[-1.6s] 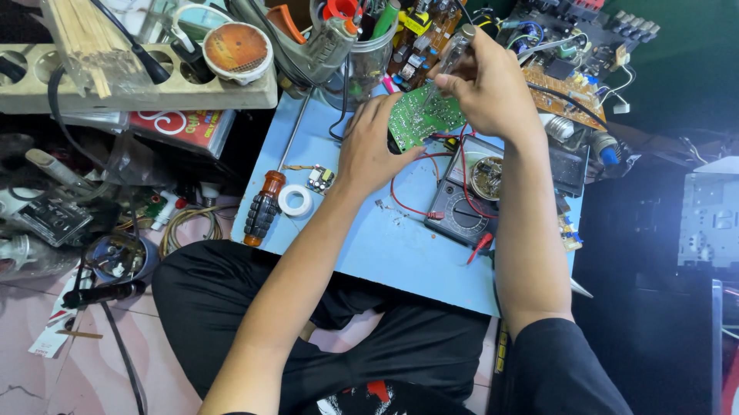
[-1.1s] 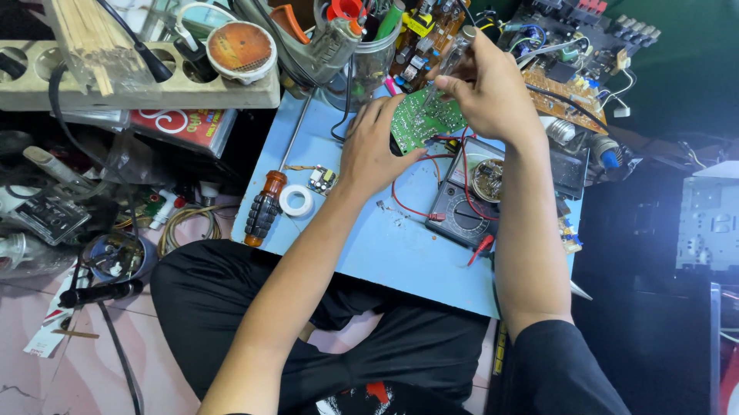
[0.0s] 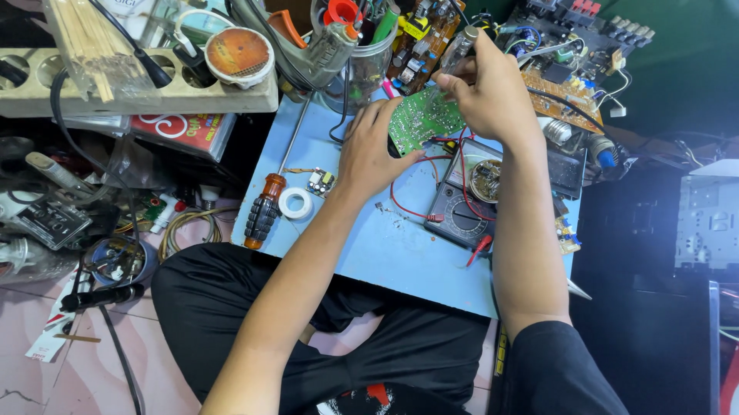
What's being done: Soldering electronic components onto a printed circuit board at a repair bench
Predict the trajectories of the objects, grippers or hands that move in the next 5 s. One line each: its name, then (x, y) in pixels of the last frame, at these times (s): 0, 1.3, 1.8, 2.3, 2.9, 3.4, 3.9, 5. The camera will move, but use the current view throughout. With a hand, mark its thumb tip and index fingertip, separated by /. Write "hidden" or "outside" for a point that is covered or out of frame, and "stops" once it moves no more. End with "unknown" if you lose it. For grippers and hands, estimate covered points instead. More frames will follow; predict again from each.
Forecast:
left hand: (421, 152)/(402, 99) (421, 150)/(406, 107) (420, 151)/(409, 108) (420, 149)/(416, 115) stops
right hand: (446, 78)/(466, 68) (439, 70)/(465, 60) (432, 71)/(459, 65) (436, 77)/(463, 72) (447, 73)/(468, 69) (435, 87)/(462, 88) (435, 88)/(445, 82) (442, 75)/(461, 73)

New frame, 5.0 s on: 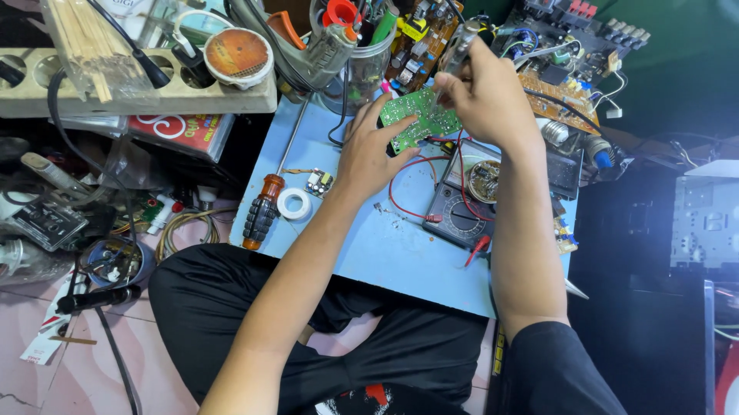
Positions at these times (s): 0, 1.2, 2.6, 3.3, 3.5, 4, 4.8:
green printed circuit board: (419, 119) (420, 117) (397, 134) (451, 113) (452, 116) (462, 123) (432, 118)
clear-handled soldering tool: (458, 51) (463, 51) (357, 76) (366, 61) (365, 61) (366, 72) (366, 72)
blue-handled soldering iron: (603, 159) (603, 159) (603, 159) (603, 159) (603, 159) (603, 159) (619, 162)
left hand: (417, 149)/(416, 117) (417, 150)/(410, 107) (408, 141)/(396, 105) (407, 150)/(393, 100) (409, 146)/(393, 95) (413, 151)/(411, 108) (430, 144)/(409, 98)
right hand: (441, 76)/(460, 74) (450, 79)/(472, 78) (356, 64)/(370, 3) (356, 74)/(367, 25) (359, 78)/(364, 26) (365, 96)/(390, 19) (612, 201)/(637, 141)

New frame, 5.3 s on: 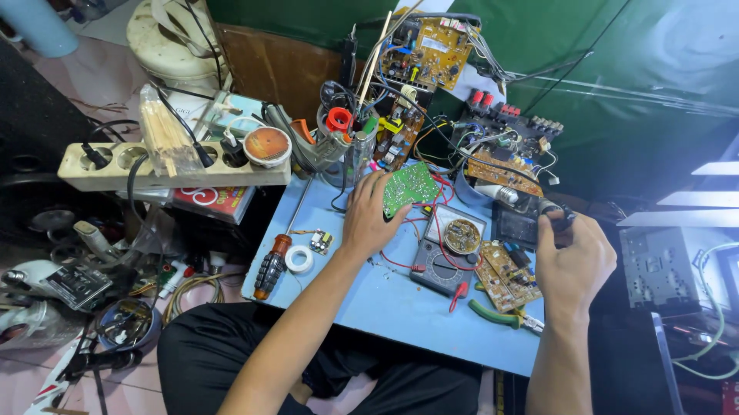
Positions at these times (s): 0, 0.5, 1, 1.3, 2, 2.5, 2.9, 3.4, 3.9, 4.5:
blue-handled soldering iron: (555, 216) (561, 213) (513, 152) (470, 126) (450, 137) stops
right hand: (546, 220)/(550, 220) (546, 213)/(546, 206) (518, 131)/(535, 134) (462, 124)/(471, 122) (432, 145)/(443, 145) stops

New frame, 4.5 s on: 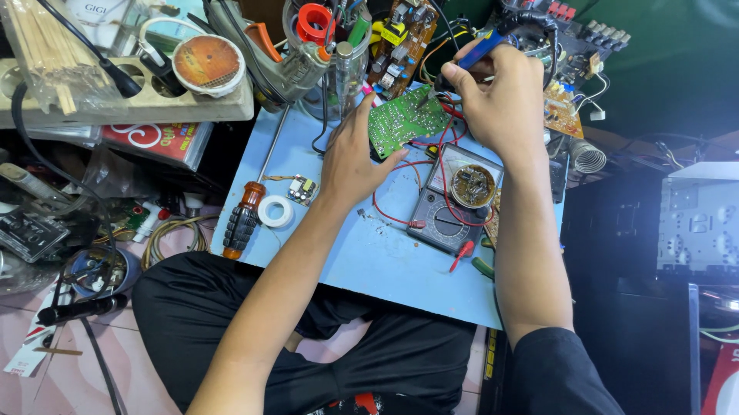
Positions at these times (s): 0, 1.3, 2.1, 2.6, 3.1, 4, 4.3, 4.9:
left hand: (406, 152)/(371, 92) (406, 153)/(379, 101) stops

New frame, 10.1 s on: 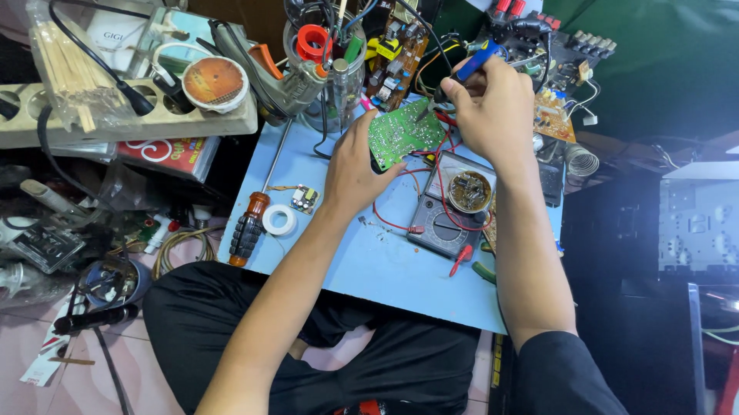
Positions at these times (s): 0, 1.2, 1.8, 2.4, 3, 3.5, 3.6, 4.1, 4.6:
blue-handled soldering iron: (473, 63) (473, 64) (469, 63) (453, 72) (448, 72) stops
right hand: (447, 81)/(462, 74) (448, 85)/(457, 75) (439, 81)/(450, 77) (426, 89)/(435, 93) (424, 90)/(429, 90) stops

